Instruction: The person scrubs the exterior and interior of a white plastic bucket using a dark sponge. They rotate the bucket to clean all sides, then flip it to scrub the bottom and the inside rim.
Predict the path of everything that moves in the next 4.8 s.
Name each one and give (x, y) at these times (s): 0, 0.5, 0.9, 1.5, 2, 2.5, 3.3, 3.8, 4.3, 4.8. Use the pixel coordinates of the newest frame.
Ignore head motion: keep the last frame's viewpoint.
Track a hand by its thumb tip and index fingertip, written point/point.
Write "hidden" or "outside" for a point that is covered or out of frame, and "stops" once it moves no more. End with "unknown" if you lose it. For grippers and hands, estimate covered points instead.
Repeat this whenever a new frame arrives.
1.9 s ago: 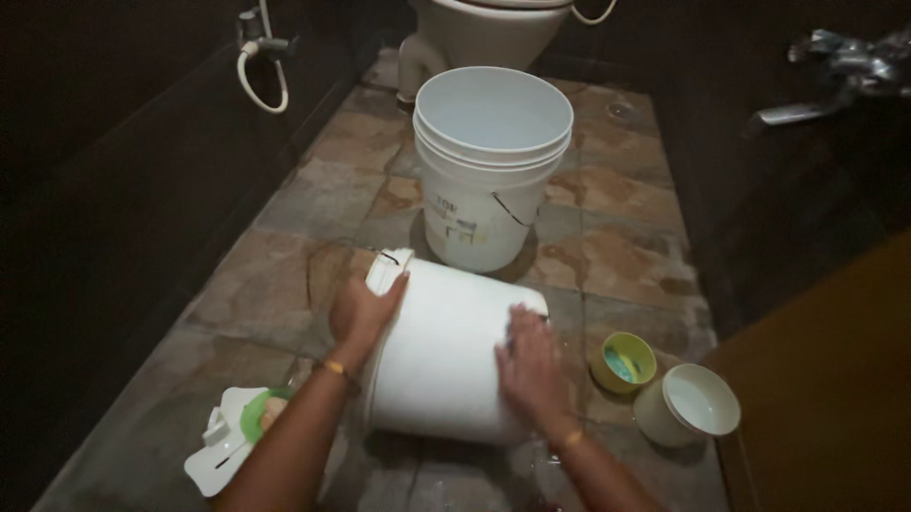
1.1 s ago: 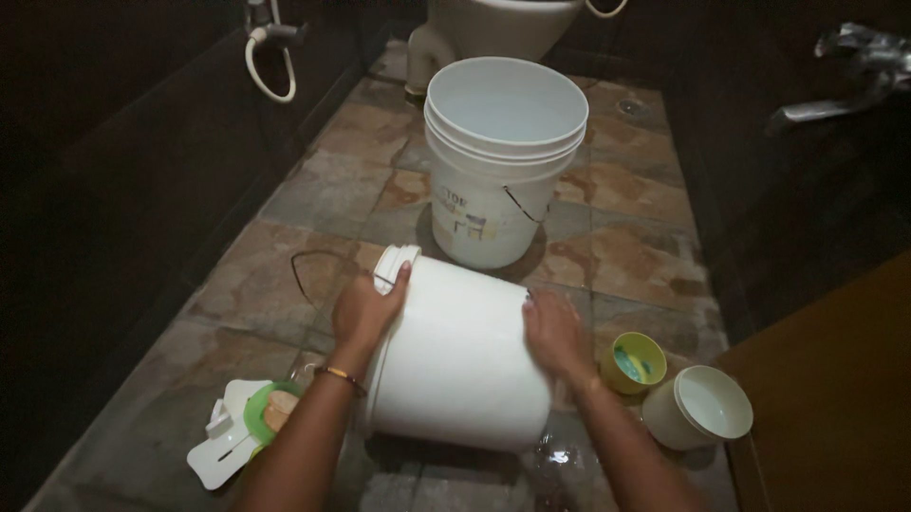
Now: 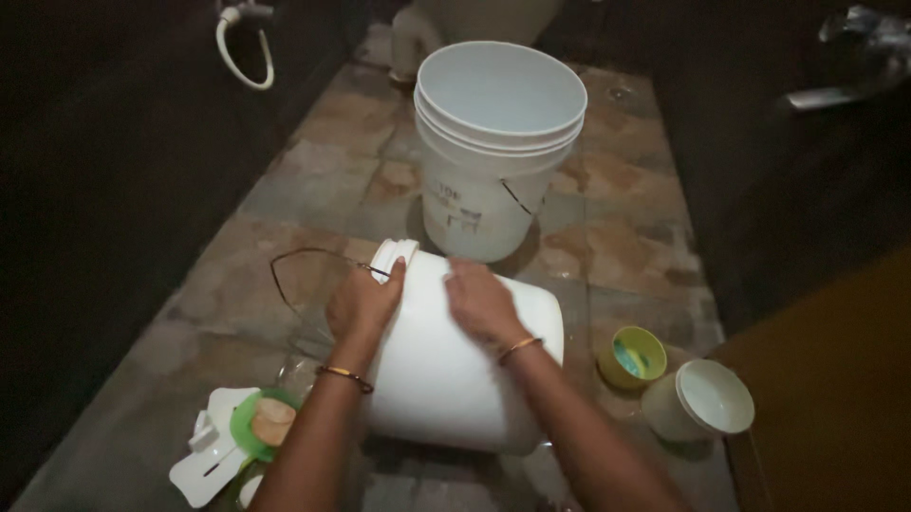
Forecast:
dark scrubbing sponge: (534, 339) (523, 331) (457, 290) (523, 283) (525, 296) (531, 307) (526, 286) (491, 305) (435, 337) (443, 266)
left hand: (402, 264)/(375, 287) (404, 262)/(380, 278) (407, 267)/(381, 285) (377, 349)/(372, 346) (331, 365)/(348, 364) (421, 281)/(380, 265) (418, 278)/(384, 262) (418, 280)/(385, 264) (403, 257)/(387, 264) (399, 271)/(383, 271)
right hand: (449, 279)/(453, 265) (508, 363)/(516, 317) (430, 310)/(441, 275) (508, 291)/(519, 270) (505, 304)/(520, 277) (514, 326)/(522, 290) (515, 288)/(522, 271) (473, 336)/(480, 292) (420, 392)/(415, 339) (433, 268)/(439, 257)

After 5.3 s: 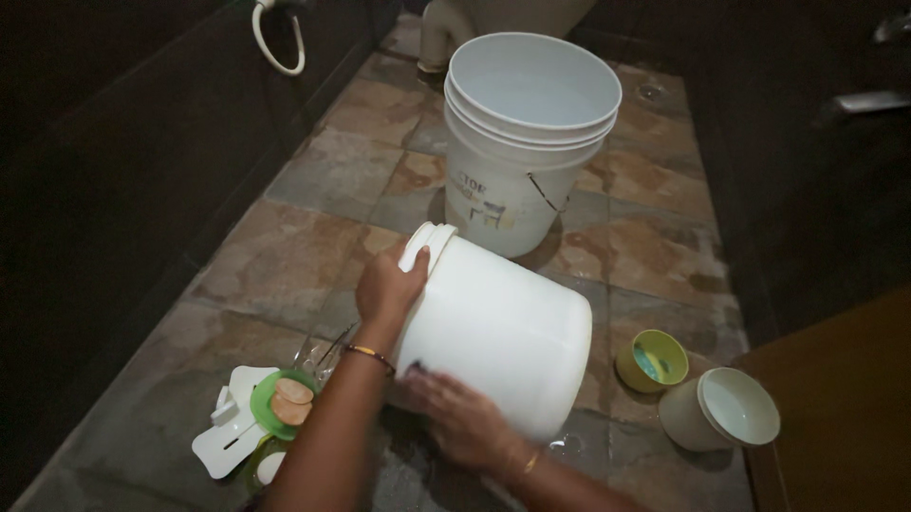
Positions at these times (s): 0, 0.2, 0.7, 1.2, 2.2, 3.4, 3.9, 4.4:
plain white plastic bucket: (487, 334) (484, 344) (485, 333) (475, 358) (479, 326) stops
dark scrubbing sponge: (419, 374) (458, 270) (451, 326) (554, 308) (540, 318) (536, 312) (537, 317) (539, 320)
left hand: (425, 250)/(409, 252) (423, 256)/(406, 258) (429, 252)/(407, 261) (421, 296)/(395, 294) (439, 237)/(408, 239) stops
right hand: (431, 423)/(406, 380) (454, 295)/(454, 260) (432, 376)/(425, 327) (539, 315)/(547, 310) (520, 345)/(517, 315) stops

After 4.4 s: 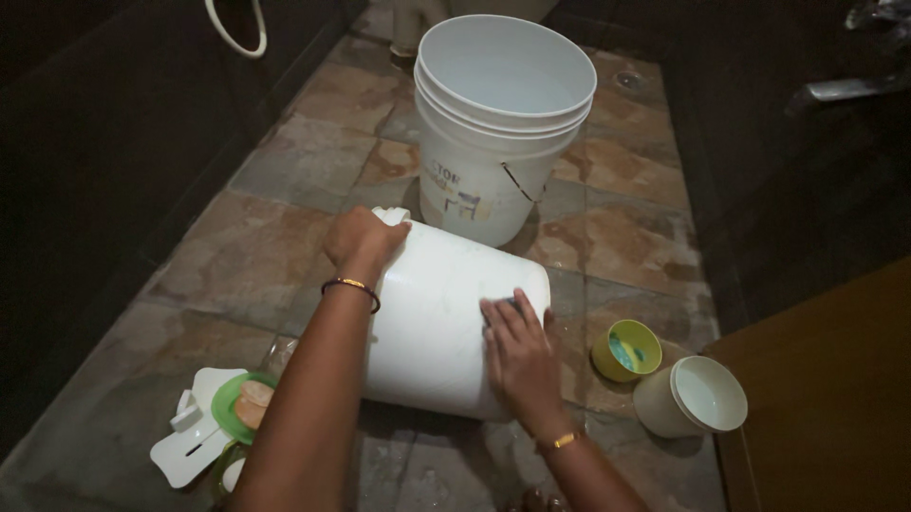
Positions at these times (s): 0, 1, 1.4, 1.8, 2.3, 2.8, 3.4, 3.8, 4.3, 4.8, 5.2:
dark scrubbing sponge: (505, 313) (504, 321) (504, 314) (499, 335) (503, 320) (506, 312) (504, 311) (504, 312) (505, 313) (509, 318) (505, 311)
right hand: (490, 334)/(486, 305) (489, 349)/(487, 313) (491, 332)/(487, 301) (497, 320)/(491, 305) (482, 297)/(538, 253) (480, 289)/(535, 248) (482, 288)/(540, 259) (482, 289)/(541, 262) (481, 293)/(536, 267) (480, 308)/(535, 266) (487, 283)/(538, 266)

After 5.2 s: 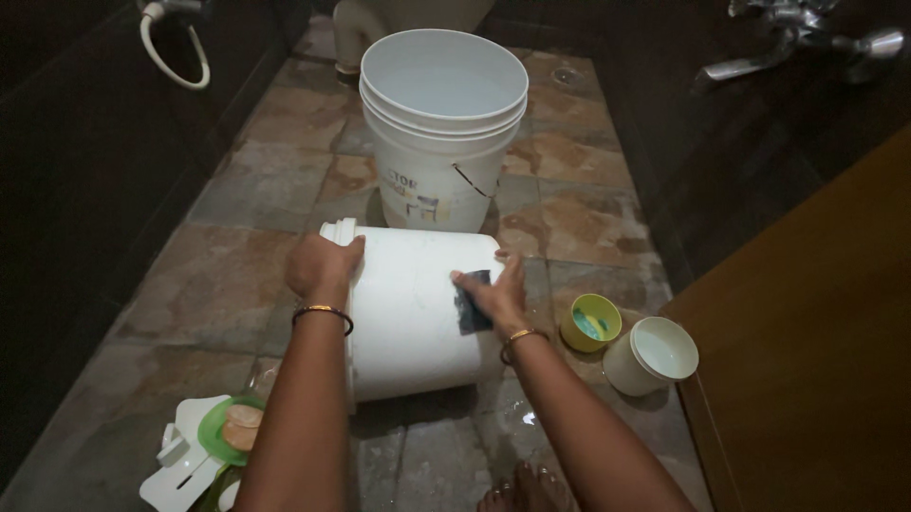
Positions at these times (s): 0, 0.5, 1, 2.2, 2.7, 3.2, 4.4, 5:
plain white plastic bucket: (419, 310) (417, 311) (415, 314) (421, 330) (410, 356) (425, 324) (426, 341) (416, 351)
dark scrubbing sponge: (474, 302) (466, 280) (481, 287) (380, 321) (475, 294) (505, 283) (405, 267) (486, 294)
left hand: (363, 243)/(330, 251) (359, 240)/(332, 249) (342, 237)/(323, 260) (347, 275)/(322, 288) (341, 326)/(322, 345) (363, 269)/(342, 282) (355, 294)/(324, 334) (343, 322)/(341, 330)
right hand: (453, 278)/(499, 256) (447, 307)/(455, 265) (470, 318)/(474, 274) (369, 370)/(363, 321) (468, 307)/(470, 284) (495, 298)/(496, 264) (380, 289)/(389, 258) (478, 308)/(487, 281)

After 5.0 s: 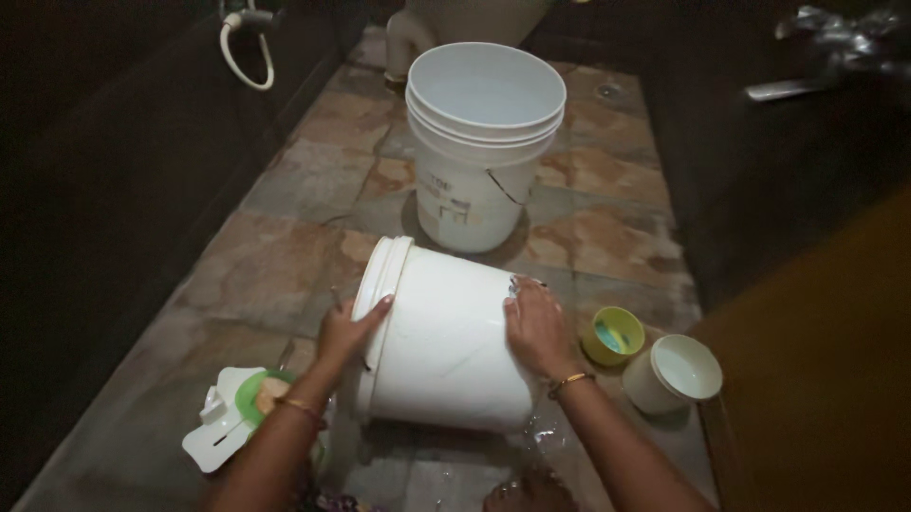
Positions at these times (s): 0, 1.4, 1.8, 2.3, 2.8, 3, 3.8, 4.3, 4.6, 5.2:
plain white plastic bucket: (447, 337) (456, 335) (457, 301) (458, 298) (453, 298) (455, 300) (469, 311) (483, 327) (487, 324) (490, 318)
dark scrubbing sponge: (520, 290) (518, 296) (457, 315) (430, 235) (548, 267) (551, 276) (641, 315) (611, 293) (590, 278) (537, 240)
left hand: (382, 302)/(378, 310) (420, 250)/(383, 252) (413, 248)/(382, 251) (395, 232)/(381, 250) (381, 231)/(377, 259) (378, 240)/(374, 270) (402, 387)/(411, 387) (426, 402)/(433, 421) (389, 370)/(390, 383) (429, 254)/(421, 244)
right hand: (510, 302)/(521, 277) (507, 317)/(506, 281) (449, 355)/(437, 314) (401, 276)/(411, 228) (536, 282)/(551, 262) (531, 275)/(556, 255) (631, 320)/(638, 312) (584, 338)/(601, 346) (586, 348)/(602, 348) (539, 248)/(531, 229)

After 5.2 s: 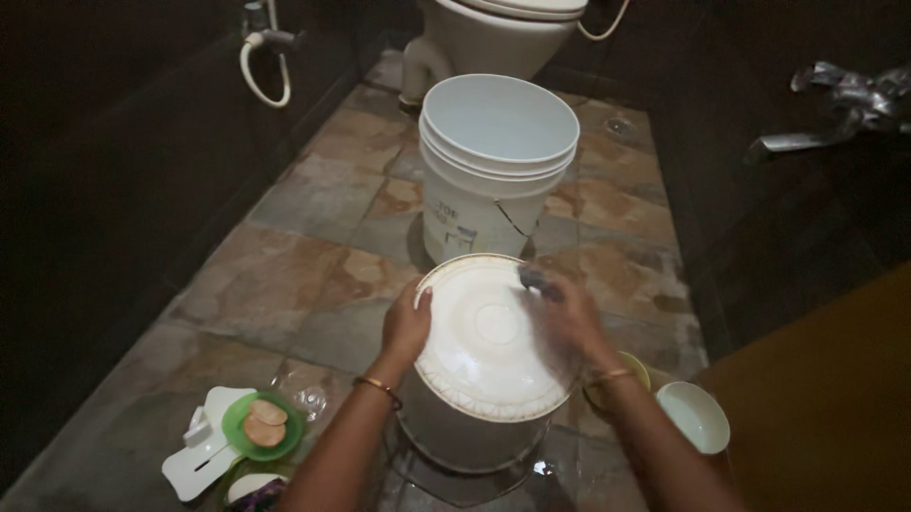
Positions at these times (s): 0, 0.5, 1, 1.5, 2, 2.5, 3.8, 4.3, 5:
dark scrubbing sponge: (538, 283) (456, 289) (450, 303) (458, 292) (469, 282) (466, 283) (512, 383) (532, 395) (490, 374)
right hand: (540, 291)/(532, 272) (459, 306)/(447, 281) (443, 341)/(435, 310) (461, 315)/(446, 293) (466, 301)/(451, 275) (449, 312)/(446, 282) (503, 435)/(484, 385) (540, 442)/(513, 404) (490, 430)/(465, 385)

